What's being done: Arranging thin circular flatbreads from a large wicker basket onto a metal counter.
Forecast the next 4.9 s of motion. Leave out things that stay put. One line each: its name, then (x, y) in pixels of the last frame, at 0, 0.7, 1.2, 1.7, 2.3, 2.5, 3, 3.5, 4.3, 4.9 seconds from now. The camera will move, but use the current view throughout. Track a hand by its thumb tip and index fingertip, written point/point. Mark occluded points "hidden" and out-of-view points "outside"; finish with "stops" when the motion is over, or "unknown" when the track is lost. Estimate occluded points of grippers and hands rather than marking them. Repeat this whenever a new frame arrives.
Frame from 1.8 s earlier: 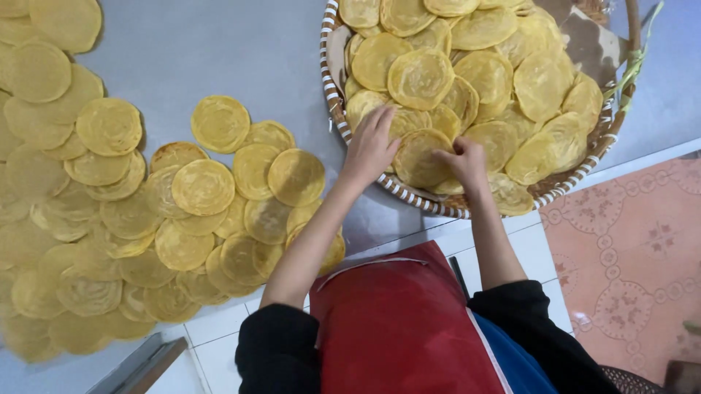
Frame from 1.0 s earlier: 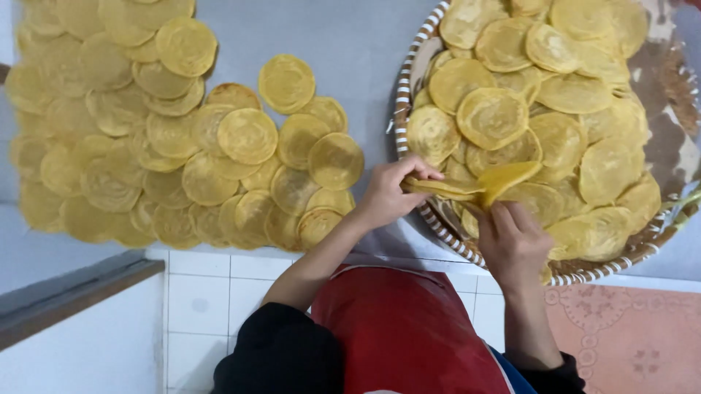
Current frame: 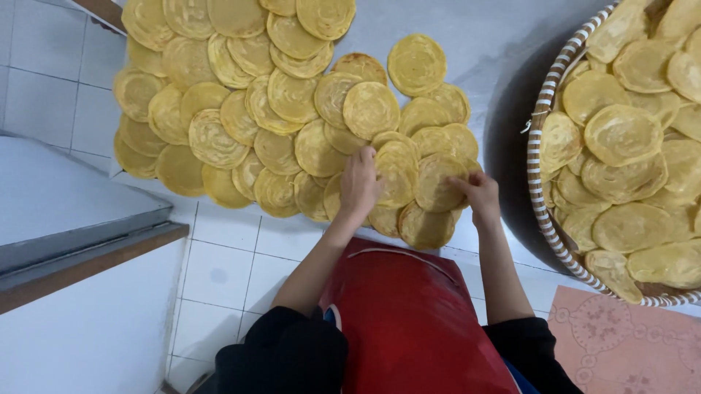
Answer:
small stack of yellow flatbreads: (392, 175) (383, 179) (355, 64) (357, 108) hidden hidden hidden hidden hidden hidden
dark yellow flatbreads: (440, 182) (443, 153) (441, 155) (437, 155) (441, 68) outside outside stops
round yellow flatbread: (622, 135) (622, 135) (622, 135) (622, 135) (622, 135) (622, 135) (622, 135) (622, 135) (639, 131) (644, 221)
small stack of yellow flatbreads: hidden hidden hidden hidden hidden hidden hidden (677, 257) (699, 200) (700, 201)
left hand: (380, 174)/(370, 157) (383, 186)/(369, 154) (352, 69)/(329, 48) (358, 110)/(341, 96) (320, 119)/(314, 111) (314, 156)/(311, 150) (330, 83)/(301, 63) (348, 90)/(335, 68) (647, 146)/(671, 144) (614, 209)/(625, 205)
right hand: (452, 179)/(465, 169) (451, 145)/(478, 119) (472, 174)/(482, 164) (447, 152)/(467, 137) (459, 54)/(474, 36) outside (614, 243)/(635, 242) (646, 248)/(680, 253) outside outside

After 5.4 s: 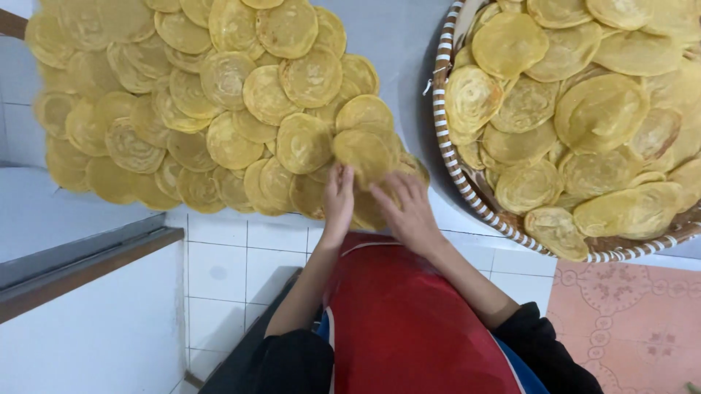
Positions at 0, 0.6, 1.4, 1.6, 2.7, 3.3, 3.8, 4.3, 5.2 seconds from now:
large wicker basket: (586, 115) (586, 115) (562, 97) (566, 90) hidden (574, 97) (601, 90) stops
round yellow flatbread: (364, 155) (344, 145) hidden hidden hidden hidden hidden hidden hidden
small stack of yellow flatbreads: (386, 164) (378, 151) hidden hidden hidden hidden hidden hidden hidden
stack of yellow flatbreads: hidden hidden (623, 213) (623, 213) (623, 213) (623, 213) (623, 213) (655, 192) (623, 181)
left hand: (353, 170)/(346, 159) (314, 134)/(304, 113) (443, 68)/(437, 54) (447, 67)/(439, 55) unknown
right hand: (391, 202)/(384, 182) (539, 228)/(575, 223) (538, 239)/(556, 243) (538, 243)/(556, 247) (536, 348)/(554, 350) (665, 389)/(687, 379) outside outside (672, 189)/(670, 173)

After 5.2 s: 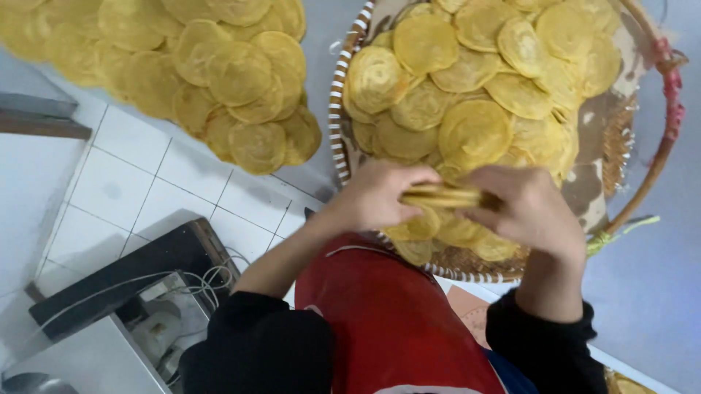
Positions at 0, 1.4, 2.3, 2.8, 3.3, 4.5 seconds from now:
large wicker basket: (493, 126) (493, 126) (474, 120) (531, 166) (552, 212) (552, 212)
stack of yellow flatbreads: (444, 197) outside stops
small stack of yellow flatbreads: hidden (324, 96) (302, 42) stops
stack of yellow flatbreads: hidden hidden hidden (567, 230) (597, 278) (615, 281)
left hand: (424, 210)/(439, 192) (325, 83)/(322, 65) (342, 63)/(351, 61) (418, 184)/(419, 175) (466, 296)/(445, 286) (637, 252)/(638, 258)
right hand: (457, 204)/(460, 190) (466, 135)/(494, 125) (362, 208)/(364, 196) (486, 293)/(485, 284) (645, 267)/(687, 280) (629, 314)/(658, 294)

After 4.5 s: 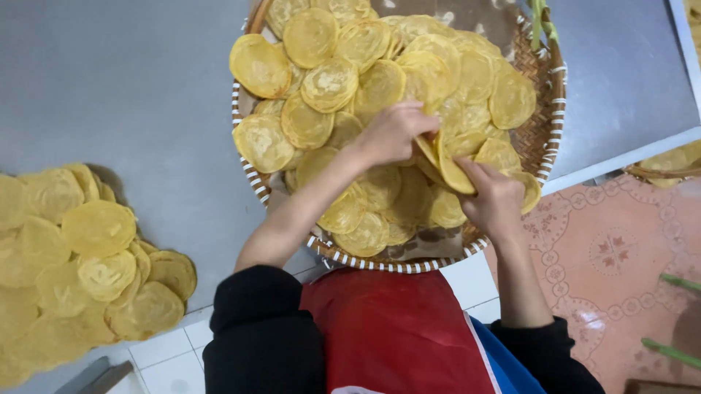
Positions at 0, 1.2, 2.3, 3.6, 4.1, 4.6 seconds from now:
stack of yellow flatbreads: (447, 162) (175, 240) hidden hidden hidden hidden
round yellow flatbread: hidden (336, 181) (141, 226) (124, 171) (124, 171) hidden
small stack of yellow flatbreads: hidden (412, 212) (258, 256) (198, 178) (198, 178) hidden
small stack of yellow flatbreads: hidden hidden hidden (397, 147) (406, 177) (260, 185)
left hand: (427, 132)/(428, 138) (331, 190)/(335, 146) (132, 221)/(114, 206) (395, 93)/(432, 78) (373, 108)/(377, 103) (127, 197)/(76, 177)
right hand: (465, 187)/(458, 156) (409, 214)/(438, 201) (255, 268)/(247, 246) (393, 154)/(403, 141) (413, 177)/(428, 159) (255, 181)/(262, 146)

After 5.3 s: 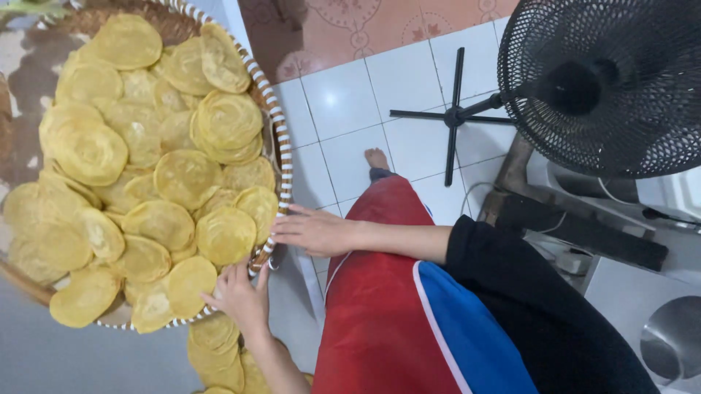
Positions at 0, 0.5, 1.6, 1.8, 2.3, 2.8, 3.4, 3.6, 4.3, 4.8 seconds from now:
large wicker basket: (137, 164) (146, 182) (149, 173) stops
stack of yellow flatbreads: (223, 58) (223, 58) (223, 58) (217, 63) (205, 87) (221, 94) (217, 364) outside hidden hidden
round yellow flatbread: hidden hidden hidden hidden hidden hidden hidden hidden (190, 208) (180, 222)
small stack of yellow flatbreads: hidden hidden hidden hidden hidden hidden hidden hidden (218, 180) (136, 121)
left hand: (268, 266)/(248, 257) (284, 250)/(250, 247) (286, 234)/(255, 233) (247, 159)/(210, 159) (213, 118)/(198, 115) (228, 118)/(229, 120) outside outside (146, 211)/(139, 200) (150, 230)/(133, 212)
right hand: (308, 247)/(272, 236) (308, 164)/(267, 168) (237, 93)/(222, 61) (216, 65)/(196, 34) (191, 61)/(150, 67) (214, 89)/(188, 88) (203, 358)/(159, 365) (166, 244)/(122, 221) (200, 188)/(189, 182) (105, 127)/(79, 99)

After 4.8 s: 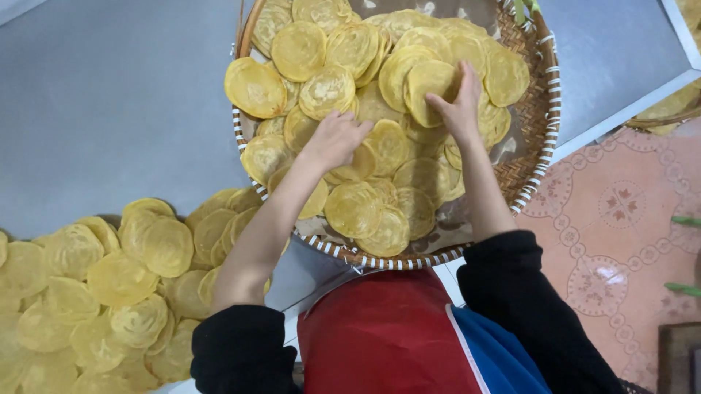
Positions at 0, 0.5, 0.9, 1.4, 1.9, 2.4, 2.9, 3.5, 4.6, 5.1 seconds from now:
round yellow flatbread: (353, 160) (343, 165) (217, 236) (136, 270) (134, 278) (134, 278) (134, 278) (134, 278) (134, 278) hidden
small stack of yellow flatbreads: (432, 92) (431, 99) (416, 90) (276, 155) (276, 155) (287, 148) (301, 138) outside outside outside
small stack of yellow flatbreads: hidden hidden hidden hidden (322, 208) (369, 115) (378, 109) hidden (13, 262) outside
left hand: (349, 147)/(365, 131) (334, 167)/(342, 169) (202, 256)/(196, 255) (120, 290)/(78, 301) (294, 149)/(260, 115) (299, 152)/(275, 89) (294, 131)/(293, 119) (11, 360)/outside outside outside
right hand: (438, 88)/(459, 63) (428, 99)/(432, 81) (397, 93)/(407, 66) (301, 174)/(296, 137) (325, 205)/(336, 181) (372, 115)/(386, 69) (377, 99)/(386, 89) (312, 187)/(312, 174) (25, 257)/(10, 260) outside

